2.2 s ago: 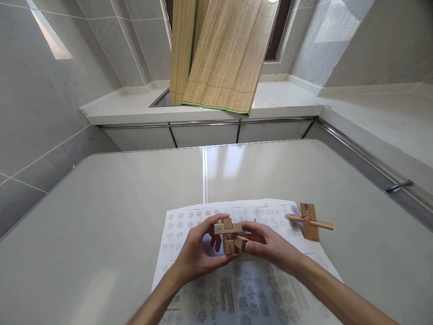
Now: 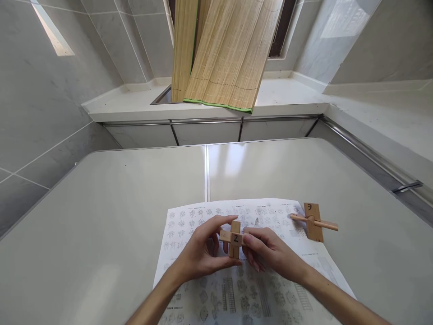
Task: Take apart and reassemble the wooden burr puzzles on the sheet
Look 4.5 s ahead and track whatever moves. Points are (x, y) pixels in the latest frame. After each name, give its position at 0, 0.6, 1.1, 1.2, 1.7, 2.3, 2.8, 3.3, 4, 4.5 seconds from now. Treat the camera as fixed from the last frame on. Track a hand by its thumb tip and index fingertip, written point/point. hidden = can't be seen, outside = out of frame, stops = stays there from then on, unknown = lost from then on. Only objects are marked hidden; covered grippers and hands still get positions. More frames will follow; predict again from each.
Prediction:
light wooden block burr puzzle: (234, 239) (279, 224) (274, 212) (275, 211) (278, 205) stops
left hand: (242, 265)/(237, 218) (238, 250)/(233, 215) (237, 250)/(236, 225) (237, 250)/(236, 227) (237, 249)/(238, 232) (225, 224)/(227, 222) (224, 198)/(224, 198) (221, 200)/(221, 203) stops
right hand: (242, 234)/(251, 258) (282, 230)/(280, 248) (276, 215)/(276, 232) (277, 212)/(276, 227) (257, 243)/(267, 264) (222, 245)/(227, 252) (223, 242)/(229, 251) (221, 241)/(226, 251) stops

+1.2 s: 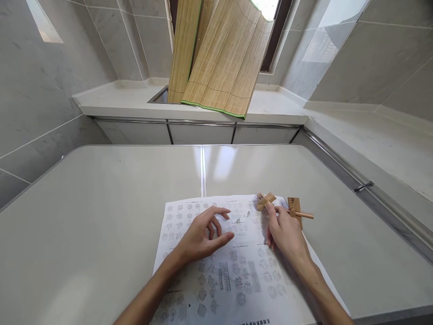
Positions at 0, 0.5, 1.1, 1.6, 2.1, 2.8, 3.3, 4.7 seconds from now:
left hand: (233, 234)/(232, 216) (233, 233)/(234, 220) (223, 213)/(223, 212) (221, 191)/(220, 193) (219, 193)/(218, 197) (217, 196)/(217, 199) (216, 195)/(218, 199) (210, 206)/(213, 202)
right hand: (266, 204)/(265, 218) (249, 230)/(258, 248) (219, 233)/(223, 239) (220, 230)/(225, 238) (218, 229)/(223, 238) (215, 227)/(221, 237) (216, 227)/(222, 236) (218, 212)/(222, 220)

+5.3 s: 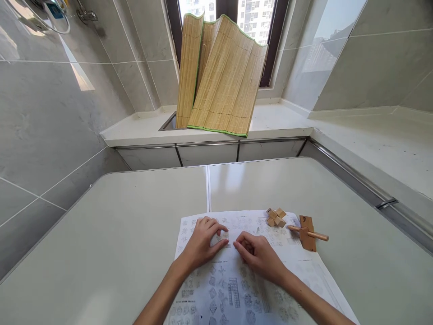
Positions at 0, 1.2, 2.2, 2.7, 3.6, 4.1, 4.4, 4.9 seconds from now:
flat wooden slat with closed slot: (307, 233) (311, 233) (227, 243) (228, 243) (228, 244) (232, 235) (235, 228) (236, 233)
flat notched wooden slat: hidden hidden (229, 229) (229, 233) (231, 235) (237, 227) (238, 224) (239, 225)
flat notched wooden slat: hidden hidden (236, 241) (225, 239) (225, 241) (228, 229) (231, 221) (231, 228)
left hand: (227, 239)/(229, 234) (225, 234)/(229, 233) (230, 273)/(224, 219) (237, 265)/(228, 220) (237, 264)/(228, 221) (231, 247)/(225, 218) (229, 237)/(232, 246) (231, 243)/(232, 250)
right hand: (235, 243)/(240, 253) (308, 232)/(302, 239) (232, 249)/(232, 264) (241, 241)/(244, 252) (241, 234)/(245, 248) (244, 230)/(255, 251) (248, 227)/(253, 243) (247, 227)/(264, 250)

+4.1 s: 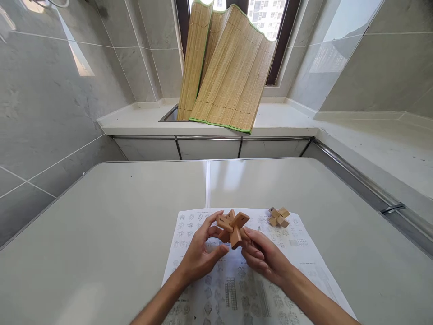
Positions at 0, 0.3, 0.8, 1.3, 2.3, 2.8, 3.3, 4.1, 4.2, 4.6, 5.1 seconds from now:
flat wooden slat with closed slot: (234, 231) (238, 224) (238, 229) (239, 231) (222, 246) (224, 249) (228, 246) (230, 236) stops
flat notched wooden slat: (237, 224) (238, 220) (239, 222) (240, 224) (228, 234) (229, 238) (232, 237) (233, 230) (233, 230) (235, 232) (236, 236)
flat notched wooden slat: (227, 225) (231, 217) (230, 224) (231, 225) (218, 239) (217, 240) (220, 235) (228, 224) stops
left hand: (231, 245)/(225, 214) (228, 233)/(231, 243) (230, 240)/(231, 248) (230, 240)/(230, 248) (231, 275)/(233, 223) (237, 285)/(234, 228) (231, 265)/(237, 224) (227, 238)/(227, 230) (226, 240)/(226, 231) (223, 237)/(229, 229) (226, 234)/(228, 236)
right hand: (245, 227)/(255, 250) (249, 224)/(254, 242) (248, 225)/(265, 250) (249, 228)/(266, 253) (236, 245)/(243, 261) (236, 247)/(242, 262) (237, 245)/(244, 261) (237, 241)/(234, 255) (237, 241)/(235, 254) (238, 241)/(235, 255) (241, 240)/(238, 251)

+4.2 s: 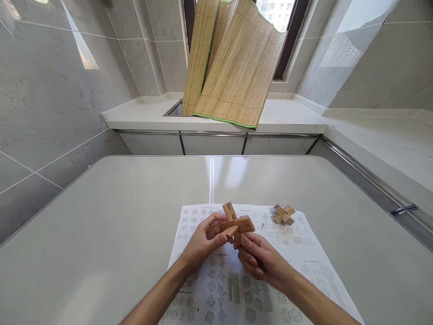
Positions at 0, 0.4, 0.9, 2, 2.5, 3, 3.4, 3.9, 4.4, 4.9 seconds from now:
flat wooden slat with closed slot: (234, 230) (235, 231) (236, 233) (242, 227) (242, 230) (236, 235) (234, 238) (247, 237) (243, 234) (248, 232)
flat notched wooden slat: (237, 225) (240, 226) (240, 230) (200, 210) (202, 212) (200, 214) stops
flat notched wooden slat: (232, 218) (234, 218) (234, 218) (236, 221) (235, 224) (230, 230) (231, 234) (233, 231) (231, 228) (233, 227)
left hand: (231, 235)/(230, 225) (227, 231)/(232, 224) (230, 228)/(231, 231) (198, 206)/(197, 208) (193, 210)/(190, 219) (217, 217)/(219, 216) (222, 224)/(224, 222) (223, 223)/(223, 221) (220, 218)/(221, 219) (221, 220)/(222, 219)
right hand: (241, 236)/(238, 248) (242, 236)/(238, 249) (245, 235)/(241, 245) (249, 229)/(238, 234) (249, 231)/(240, 240) (244, 235)/(242, 249) (249, 240)/(236, 228) (249, 230)/(241, 227) (245, 233)/(240, 224) (247, 229)/(247, 223)

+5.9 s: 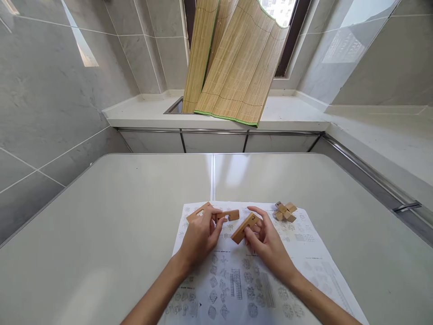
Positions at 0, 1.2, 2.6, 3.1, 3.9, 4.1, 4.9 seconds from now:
flat wooden slat with closed slot: (245, 228) (238, 234) hidden (204, 215) stops
flat notched wooden slat: (198, 213) (198, 213) (186, 212) stops
flat notched wooden slat: (227, 216) (229, 228) hidden (195, 212) stops
left hand: (224, 220)/(223, 216) (235, 240)/(236, 229) (209, 219)/(219, 208) (229, 234)/(233, 238) stops
right hand: (244, 226)/(246, 211) (242, 232)/(237, 219) (244, 235)/(236, 229) (244, 235)/(239, 236) (290, 203)/(289, 222) (289, 204)/(292, 224) (278, 210)/(285, 233)

